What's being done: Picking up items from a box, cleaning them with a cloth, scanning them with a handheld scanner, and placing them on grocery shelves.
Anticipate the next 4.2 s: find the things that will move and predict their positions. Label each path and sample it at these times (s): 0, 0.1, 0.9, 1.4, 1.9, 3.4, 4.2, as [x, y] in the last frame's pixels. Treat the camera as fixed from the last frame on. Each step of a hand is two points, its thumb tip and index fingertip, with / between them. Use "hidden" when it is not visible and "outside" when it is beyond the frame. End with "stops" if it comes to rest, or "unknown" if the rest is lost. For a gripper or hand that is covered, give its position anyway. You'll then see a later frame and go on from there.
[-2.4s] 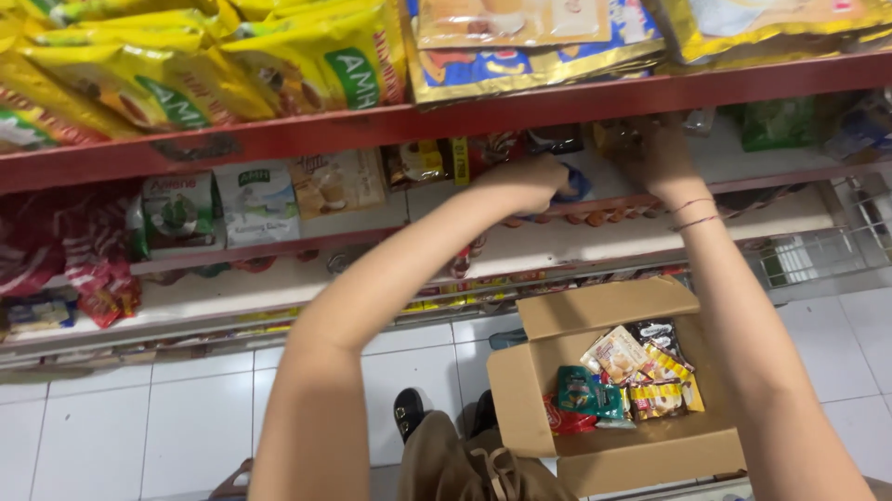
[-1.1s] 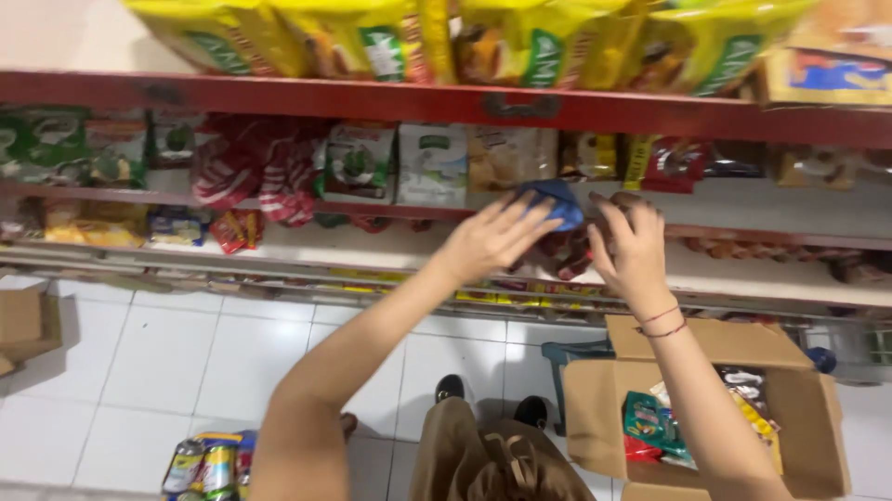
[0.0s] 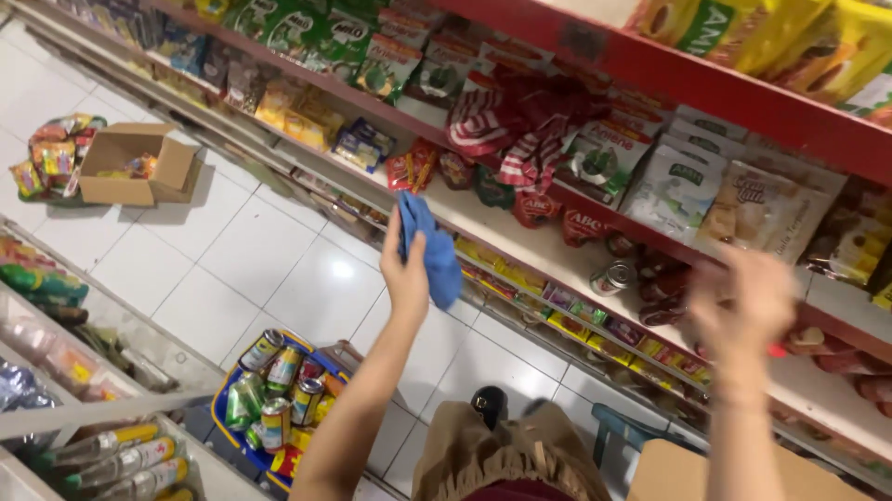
blue cloth: [429, 250] [420, 222] [557, 218] [401, 118] [378, 106] [291, 78] [398, 148]
red and white checkered cloth: [519, 122] [519, 122] [595, 148] [528, 128] [505, 117] stops
left hand: [421, 236]/[399, 207] [416, 213]/[385, 177] [568, 223]/[555, 202] [384, 112]/[362, 97] [346, 121]/[320, 95] [245, 69]/[234, 58] [420, 154]/[399, 122]
right hand: [706, 268]/[717, 252] [590, 218]/[591, 169] [638, 112]/[660, 68] [505, 174]/[521, 100] [362, 133]/[331, 104] [241, 80]/[216, 55] [360, 151]/[338, 128]

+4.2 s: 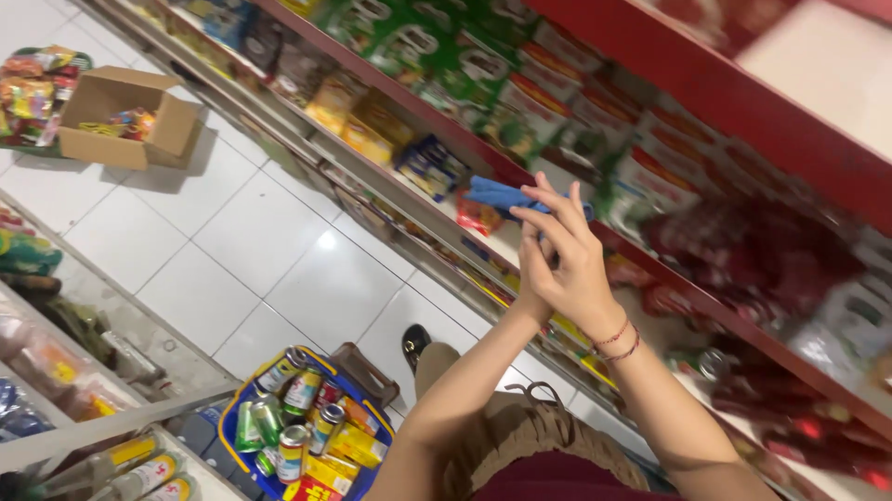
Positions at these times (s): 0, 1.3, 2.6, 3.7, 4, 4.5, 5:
blue cloth: [513, 199] outside hidden outside stops
red and white checkered cloth: [750, 257] [767, 350] [446, 120] [330, 28] [533, 179] [724, 313] outside
left hand: [580, 241]/[565, 201] [761, 361]/[809, 379] [471, 139]/[442, 137] [358, 48]/[321, 46] [544, 195]/[523, 182] [728, 335]/[737, 334] outside
right hand: [533, 242]/[515, 214] outside [633, 247]/[640, 217] [670, 238]/[686, 220] [703, 279]/[719, 256] [821, 460]/[841, 446] [876, 445]/outside

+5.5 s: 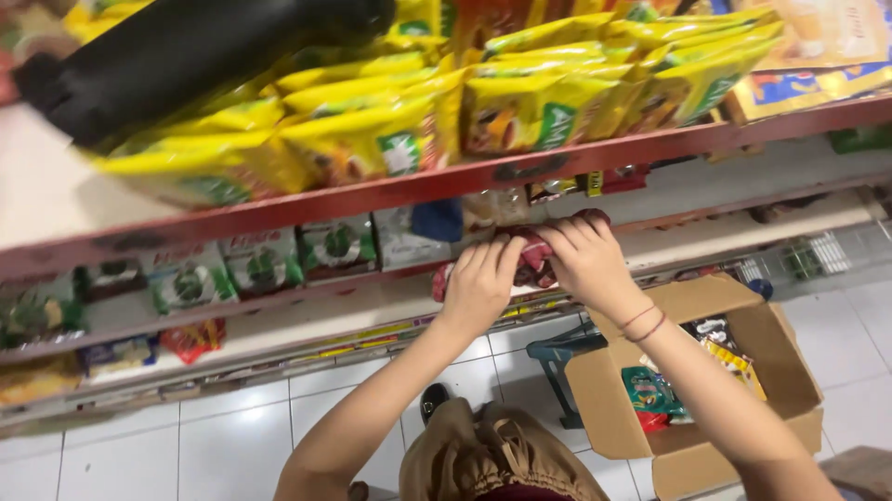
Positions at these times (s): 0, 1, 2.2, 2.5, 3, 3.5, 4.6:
red and white checkered cloth: [527, 250] [804, 229] [839, 221] [857, 216] [874, 219] outside [834, 203]
left hand: [510, 268]/[518, 235] [783, 225]/[777, 213] [748, 230]/[753, 196] [724, 218]/[703, 206] unknown
right hand: [555, 255]/[538, 228] [814, 208]/[807, 200] [877, 199]/outside outside outside outside [885, 176]/outside

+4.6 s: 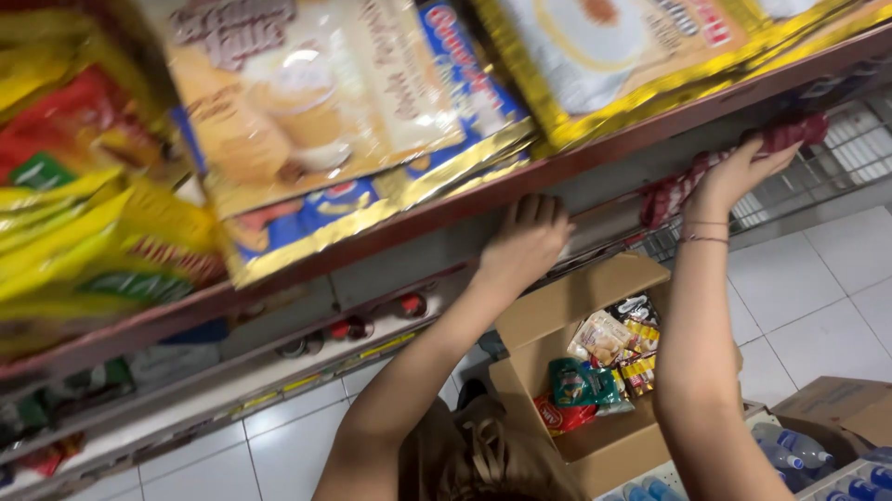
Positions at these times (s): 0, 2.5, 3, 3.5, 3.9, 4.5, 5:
blue cloth: [198, 334] outside outside outside hidden hidden hidden
beige Creamy Latte sachet pack: [304, 86] outside [488, 201] [567, 347] [317, 244] [297, 261] [301, 261]
left hand: [568, 229]/[554, 206] outside outside [275, 287]/[271, 247] [263, 258]/[257, 246] [265, 296]/[216, 254] [258, 291]/[230, 260]
right hand: [760, 135]/[798, 129] outside unknown

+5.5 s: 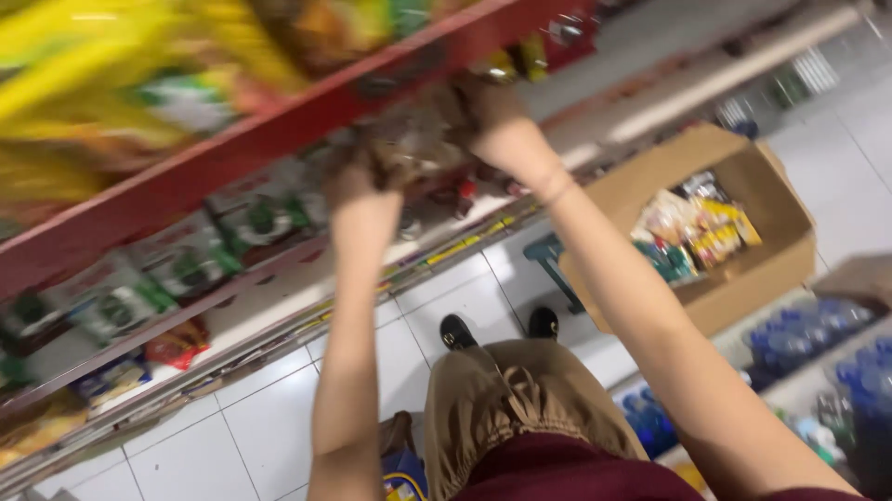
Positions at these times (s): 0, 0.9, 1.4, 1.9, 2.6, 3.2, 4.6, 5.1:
beige Creamy Latte sachet pack: [418, 139] hidden hidden hidden [364, 103] stops
beige Creamy Latte sachet: [666, 217] [666, 217] [678, 236] [686, 240] [632, 271] [414, 153] [387, 150] [385, 149]
left hand: [402, 169]/[374, 149] [647, 277]/[644, 273] [639, 264]/[637, 259] [644, 264]/[629, 268] [607, 285]/[602, 263] [385, 201]/[366, 187] [368, 190]/[343, 160] [366, 190]/[346, 161]
right hand: [448, 137]/[451, 81] [680, 280]/[687, 261] [683, 252]/[689, 224] [686, 253]/[692, 246] [641, 286]/[633, 278] [443, 158]/[452, 147] [434, 151]/[427, 124] [434, 154]/[423, 126]

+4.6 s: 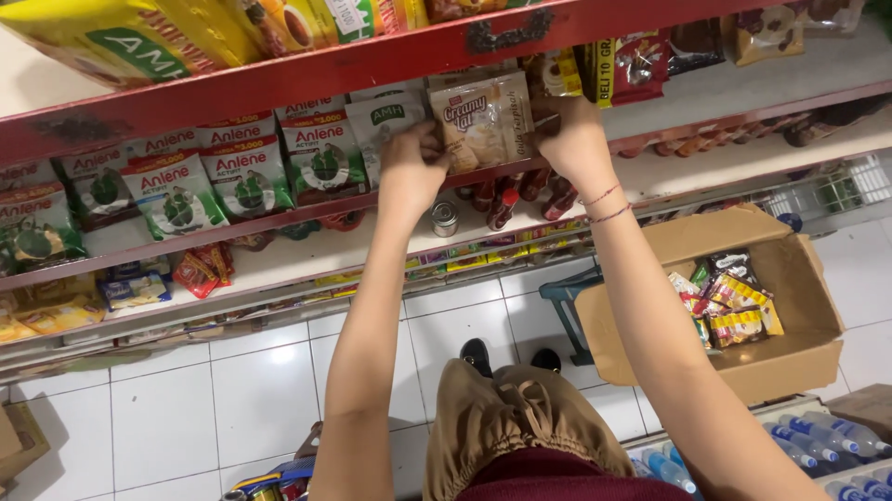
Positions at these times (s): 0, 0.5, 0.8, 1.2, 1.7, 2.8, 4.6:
brown and yellow coffee sachet pack: [736, 327] [736, 327] [736, 327] [736, 327] [736, 327] [729, 331] [627, 346]
left hand: [451, 158]/[435, 122] [450, 156]/[438, 124] [449, 156]/[441, 131] [487, 205]/[481, 187] [659, 344]/[661, 331] [709, 341]/[699, 330] outside
right hand: [530, 136]/[531, 106] [529, 138]/[526, 107] [530, 142]/[526, 101] [582, 245]/[596, 216] [675, 352]/[679, 335] [740, 326]/[748, 321] [665, 330]/[630, 326]

